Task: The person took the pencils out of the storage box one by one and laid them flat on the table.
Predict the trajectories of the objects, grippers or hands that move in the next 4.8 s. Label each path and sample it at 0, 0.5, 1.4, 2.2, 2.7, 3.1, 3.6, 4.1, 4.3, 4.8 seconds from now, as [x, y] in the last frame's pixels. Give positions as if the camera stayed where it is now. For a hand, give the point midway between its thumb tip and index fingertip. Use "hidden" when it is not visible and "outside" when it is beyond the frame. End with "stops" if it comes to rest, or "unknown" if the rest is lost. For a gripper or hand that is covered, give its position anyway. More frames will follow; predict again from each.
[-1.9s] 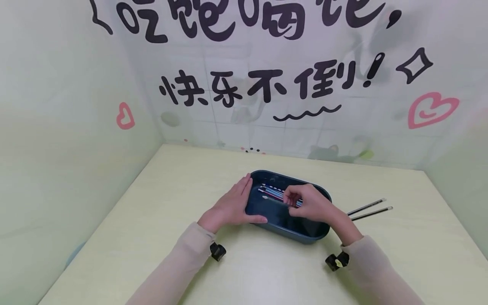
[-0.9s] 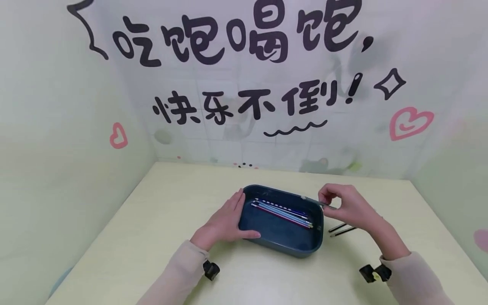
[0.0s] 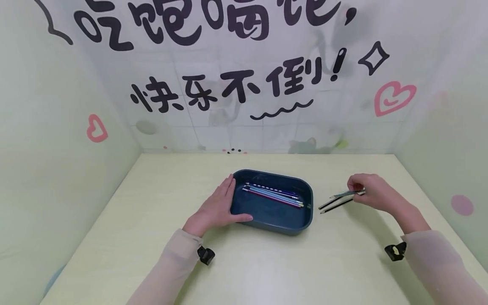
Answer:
gray-green pencil with white eraser: [350, 194] [353, 205] [349, 208] stops
right hand: [348, 194] [349, 205] [345, 207] [318, 192] [276, 194] [261, 200] stops

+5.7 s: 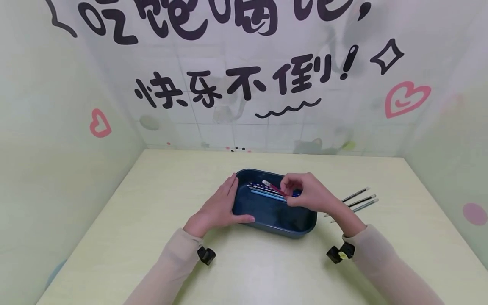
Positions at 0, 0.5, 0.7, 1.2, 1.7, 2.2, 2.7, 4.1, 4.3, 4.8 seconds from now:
red pencil: [284, 192] [306, 190] [323, 190] [352, 193] [366, 201] [362, 207] [361, 214] [361, 217] stops
right hand: [278, 197] [301, 194] [315, 194] [345, 196] [358, 201] [357, 208] [355, 213] [350, 206] [343, 201] [320, 192]

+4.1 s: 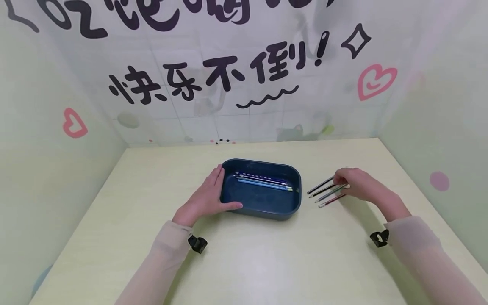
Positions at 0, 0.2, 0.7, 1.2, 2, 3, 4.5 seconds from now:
right hand: [331, 188] [324, 183] [302, 177] [280, 177] [259, 184] [252, 189] [262, 185]

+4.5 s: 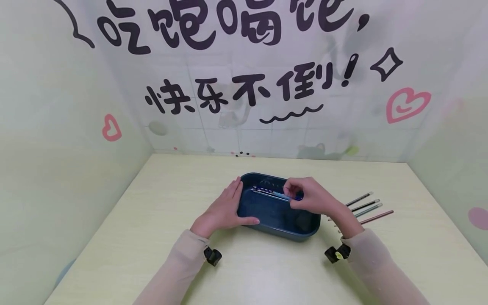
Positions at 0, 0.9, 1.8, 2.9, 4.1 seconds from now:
light blue pencil: [293, 196] [318, 204] [353, 213] [368, 222] [368, 228]
right hand: [281, 199] [312, 205] [346, 214] [365, 224] [358, 229]

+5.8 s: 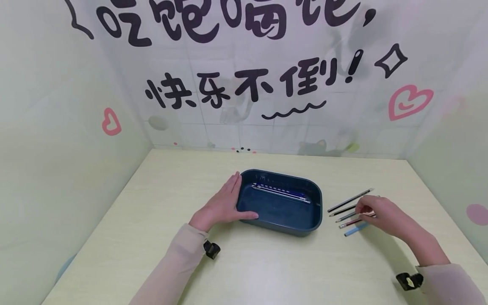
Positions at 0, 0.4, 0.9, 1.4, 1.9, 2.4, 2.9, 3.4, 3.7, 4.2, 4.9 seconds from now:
right hand: [351, 215] [349, 216] [346, 214] [341, 213] [337, 210] [334, 208] [330, 206] [324, 202] [318, 200] [310, 198] [294, 195]

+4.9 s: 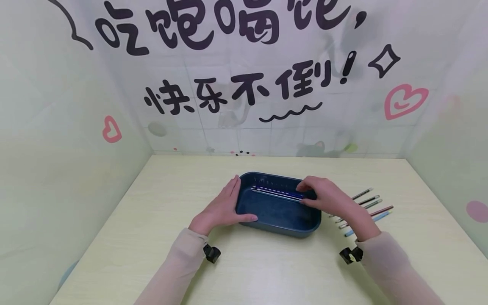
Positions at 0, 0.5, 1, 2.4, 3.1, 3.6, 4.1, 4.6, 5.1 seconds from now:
dark green pencil: [280, 196] [280, 196] [280, 196] [279, 205] [278, 202] [286, 208] [325, 211] [362, 218] [374, 227]
right hand: [292, 196] [284, 196] [278, 197] [277, 206] [275, 205] [282, 209] [320, 212] [359, 219] [374, 225]

